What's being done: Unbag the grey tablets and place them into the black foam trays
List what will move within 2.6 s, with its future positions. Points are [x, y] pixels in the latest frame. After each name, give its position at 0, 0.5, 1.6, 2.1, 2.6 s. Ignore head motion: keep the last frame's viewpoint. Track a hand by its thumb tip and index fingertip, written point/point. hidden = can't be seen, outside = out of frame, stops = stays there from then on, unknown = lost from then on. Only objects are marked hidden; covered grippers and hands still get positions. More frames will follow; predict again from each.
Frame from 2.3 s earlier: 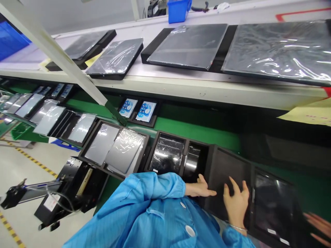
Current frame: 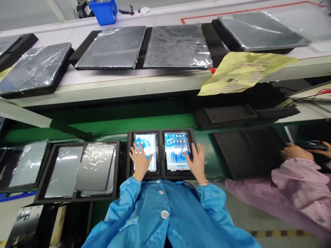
grey tablet in clear film: [145, 152] [145, 152] [150, 160] [154, 162] [149, 151]
grey tablet in clear film: [177, 151] [177, 151] hidden [210, 164] [204, 163]
left hand: [150, 154]/[139, 145] [158, 152]/[150, 137] [140, 165]/[147, 156] [145, 171]/[152, 163] [150, 175]/[150, 158]
right hand: [184, 153]/[191, 144] [167, 154]/[172, 137] unknown

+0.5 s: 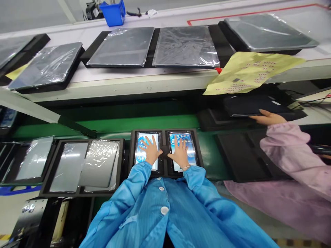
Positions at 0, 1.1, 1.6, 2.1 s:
grey tablet in clear film: [147, 150] [156, 154] [160, 156] [155, 146]
grey tablet in clear film: [183, 150] hidden [216, 161] [209, 160]
left hand: [161, 151]/[153, 136] [147, 159]/[154, 150] [152, 164]/[159, 156] [156, 169]/[157, 152]

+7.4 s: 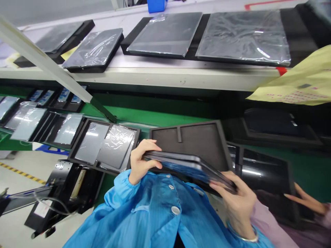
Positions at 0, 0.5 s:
grey tablet in clear film: [173, 165] [214, 204]
grey tablet in clear film: [199, 170] [222, 189]
left hand: [157, 168]/[156, 148] [169, 165]/[173, 161]

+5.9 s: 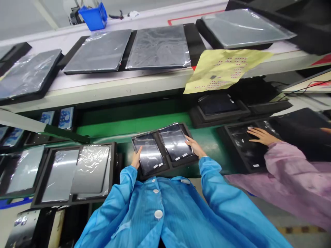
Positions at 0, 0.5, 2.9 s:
grey tablet in clear film: [150, 154] [153, 153] [150, 163]
grey tablet in clear film: [176, 143] [178, 146] [179, 163]
black foam tray: [55, 124] [55, 124] [150, 134]
grey tablet in clear film: [47, 119] [47, 119] [130, 119]
grey tablet in clear film: [66, 118] [66, 118] [159, 123]
left hand: [143, 147]/[142, 146] [151, 150]/[144, 145] [134, 131]/[132, 128]
right hand: [184, 138]/[183, 137] [182, 147]/[185, 142] [178, 137]/[177, 137]

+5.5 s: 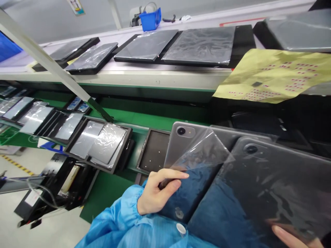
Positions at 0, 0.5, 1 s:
grey tablet in clear film: [194, 169] [195, 168] [181, 155]
left hand: [180, 181]/[187, 177] [182, 182]/[189, 179] [193, 198]/[185, 161]

